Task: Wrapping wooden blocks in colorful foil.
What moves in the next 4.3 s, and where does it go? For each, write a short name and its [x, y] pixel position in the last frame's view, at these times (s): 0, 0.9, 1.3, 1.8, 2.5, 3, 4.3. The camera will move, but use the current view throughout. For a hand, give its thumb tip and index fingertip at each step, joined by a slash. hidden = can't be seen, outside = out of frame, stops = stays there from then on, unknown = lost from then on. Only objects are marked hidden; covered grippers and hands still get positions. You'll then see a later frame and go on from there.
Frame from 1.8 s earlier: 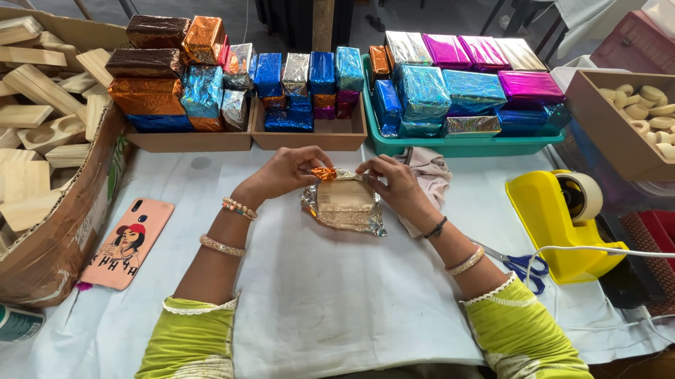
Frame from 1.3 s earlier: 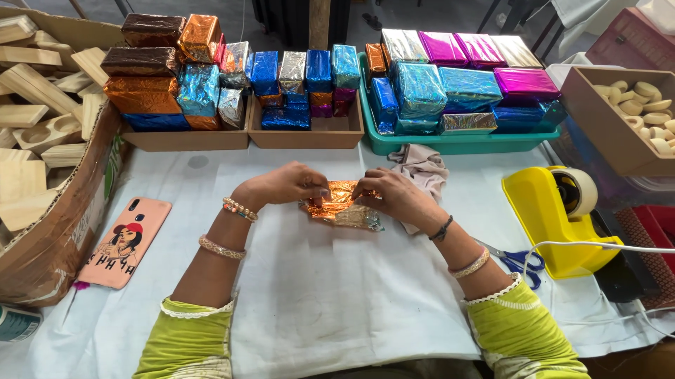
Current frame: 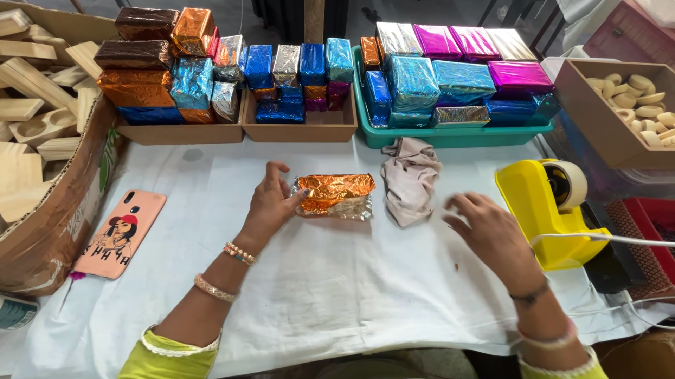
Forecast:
orange and silver foil sheet: [334, 195] [332, 192] [331, 192] [328, 196] [330, 186] [331, 186] [320, 194]
blue-handled scissors: hidden [492, 239] [459, 244] [456, 248] [426, 221] [416, 220] [350, 220]
left hand: [304, 192]/[286, 173] [298, 192]/[298, 181] [303, 198]/[301, 182] [300, 183]/[301, 185] [309, 157]/[301, 145] [314, 161]/[307, 156] [285, 215]/[292, 188]
right hand: [445, 220]/[451, 208] [492, 262]/[489, 241] [469, 263]/[462, 242] [470, 275]/[461, 239] [428, 258]/[417, 218] [418, 252]/[408, 220] [362, 239]/[348, 233]

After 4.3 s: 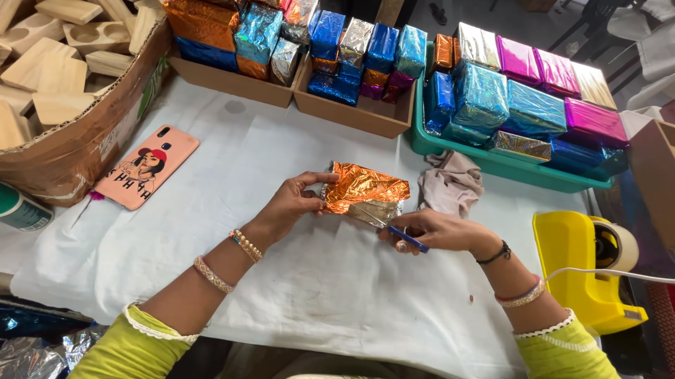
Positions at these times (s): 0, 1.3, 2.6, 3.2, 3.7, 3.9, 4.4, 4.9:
blue-handled scissors: [391, 230] [375, 213] [367, 213] [411, 177] [405, 175] [408, 174] [460, 193] [496, 244]
small orange foil scrap: hidden hidden hidden [321, 193] [72, 304] hidden hidden hidden
left hand: [323, 203]/[337, 178] [322, 206]/[340, 178] [321, 208]/[340, 180] [307, 193]/[320, 167] [50, 300]/[45, 299] [72, 351]/[76, 343] [87, 328]/[85, 325] [113, 335]/[113, 312]
right hand: [396, 251]/[380, 240] [377, 235]/[362, 221] [374, 240]/[362, 224] [403, 198]/[402, 178] [397, 193]/[398, 176] [401, 192]/[399, 174] [450, 212]/[452, 189] [480, 250]/[501, 236]

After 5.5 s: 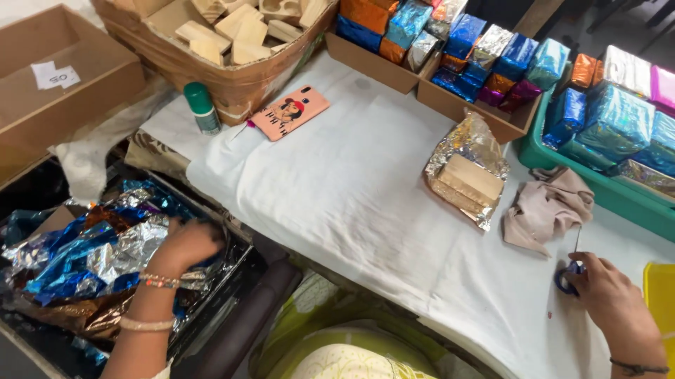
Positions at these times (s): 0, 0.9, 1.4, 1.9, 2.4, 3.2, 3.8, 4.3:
orange and silver foil sheet: [467, 171] [467, 171] [474, 177] [477, 180] [477, 185] [476, 189] [474, 186] [480, 181]
blue-handled scissors: [573, 267] [603, 268] stops
left hand: [219, 244]/[218, 242] [307, 212]/[300, 201] [470, 157]/[477, 107] [470, 157]/[484, 135] [469, 171]/[492, 141] [466, 174]/[482, 155] [439, 155]/[454, 160] [454, 194]/[480, 167]
right hand: [571, 274]/[574, 258] [528, 188]/[536, 168] [503, 177]/[514, 156] [511, 177]/[523, 157] [517, 173]/[525, 156] [497, 204]/[516, 161] [498, 197]/[499, 186] [494, 194]/[496, 186]

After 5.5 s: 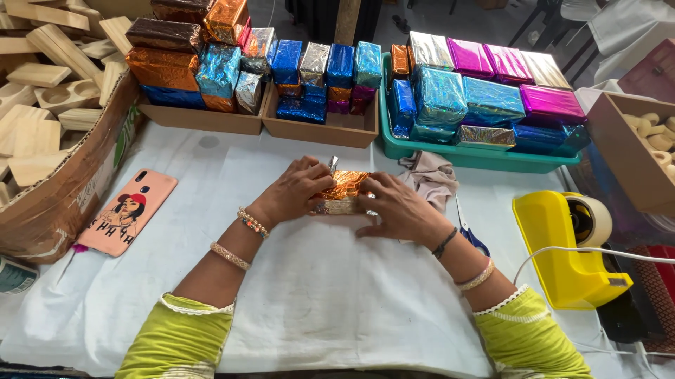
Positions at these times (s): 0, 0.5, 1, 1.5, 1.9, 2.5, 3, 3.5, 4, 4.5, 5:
orange and silver foil sheet: [343, 192] [341, 190] [346, 188] [338, 192] [338, 189] [332, 191] [339, 191] [336, 190] [334, 188] stops
left hand: [323, 200]/[330, 187] [327, 222]/[333, 183] [327, 200]/[328, 189] [323, 196]/[324, 185] [324, 204]/[330, 187] [325, 202]/[328, 187] [322, 205]/[323, 192] [314, 210]/[321, 194] [315, 196]/[323, 181] [292, 164]/[290, 156] [297, 153]/[303, 147]
right hand: [355, 228]/[356, 201] [363, 202]/[369, 194] [365, 202]/[366, 194] [348, 219]/[344, 206] [343, 210]/[344, 201] [343, 200]/[344, 191] [344, 195]/[351, 186] [346, 194]/[345, 183] stops

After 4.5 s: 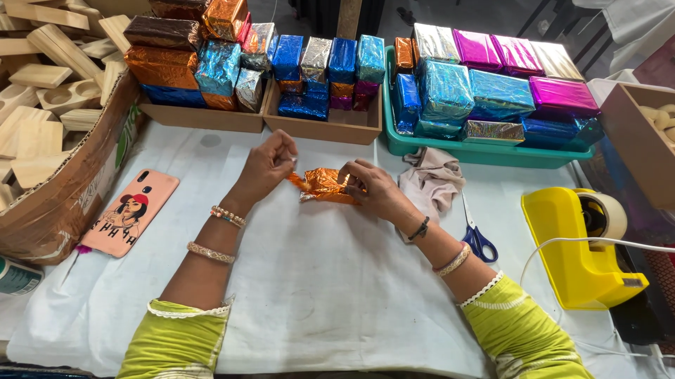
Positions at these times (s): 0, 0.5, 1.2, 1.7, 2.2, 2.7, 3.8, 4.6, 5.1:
left hand: [292, 163]/[290, 155] [296, 152]/[303, 146] [299, 154]/[296, 143] [307, 158]/[306, 150] [312, 173]/[323, 158] [317, 178]/[321, 168] [334, 192]/[334, 182] stops

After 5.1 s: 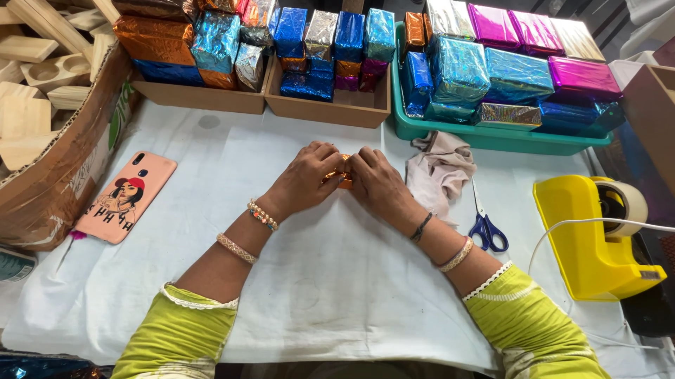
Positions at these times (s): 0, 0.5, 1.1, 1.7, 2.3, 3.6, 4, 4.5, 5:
orange and silver foil sheet: [344, 172] [344, 172] [344, 172] [345, 172] [345, 172] [346, 172] [345, 172] [347, 172] [357, 179]
left hand: [341, 178]/[338, 169] [341, 178]/[339, 168] [341, 179]/[338, 169] [342, 178]/[338, 168] [341, 176]/[338, 170] [341, 175]/[338, 169] [341, 175]/[338, 168] [342, 175]/[340, 165] [342, 192]/[345, 165]
right hand: [353, 176]/[350, 167] [351, 177]/[350, 167] [350, 178]/[349, 167] [350, 179]/[349, 167] [351, 178]/[350, 167] [352, 176]/[351, 166] [353, 175]/[352, 166] [356, 169]/[357, 160] [370, 158]/[370, 153]

